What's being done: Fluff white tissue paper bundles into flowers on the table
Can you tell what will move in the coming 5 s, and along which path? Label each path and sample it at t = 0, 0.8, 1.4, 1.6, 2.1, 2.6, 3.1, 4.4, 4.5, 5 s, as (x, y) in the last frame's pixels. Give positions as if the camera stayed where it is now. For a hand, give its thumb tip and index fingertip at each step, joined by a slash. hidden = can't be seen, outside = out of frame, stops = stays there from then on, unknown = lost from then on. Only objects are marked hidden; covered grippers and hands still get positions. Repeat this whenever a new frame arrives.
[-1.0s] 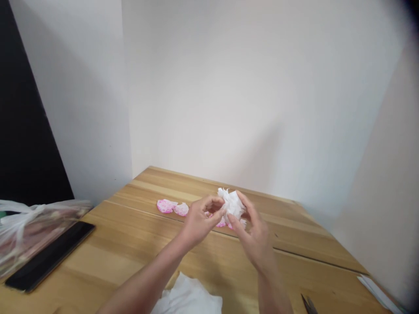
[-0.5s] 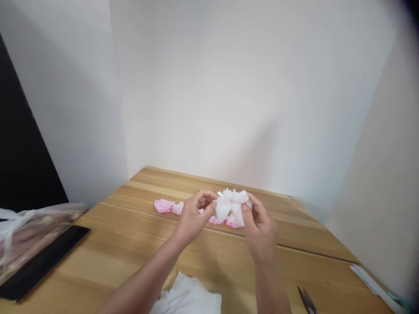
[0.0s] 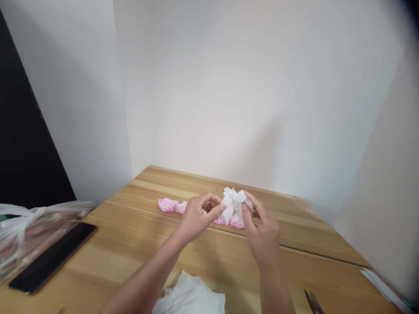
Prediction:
right hand: (246, 206)/(244, 194) (244, 206)/(245, 192) (241, 207)/(241, 192) (240, 207)/(240, 193) (231, 211)/(233, 194) (242, 206)/(241, 192) (233, 209)/(233, 193) stops

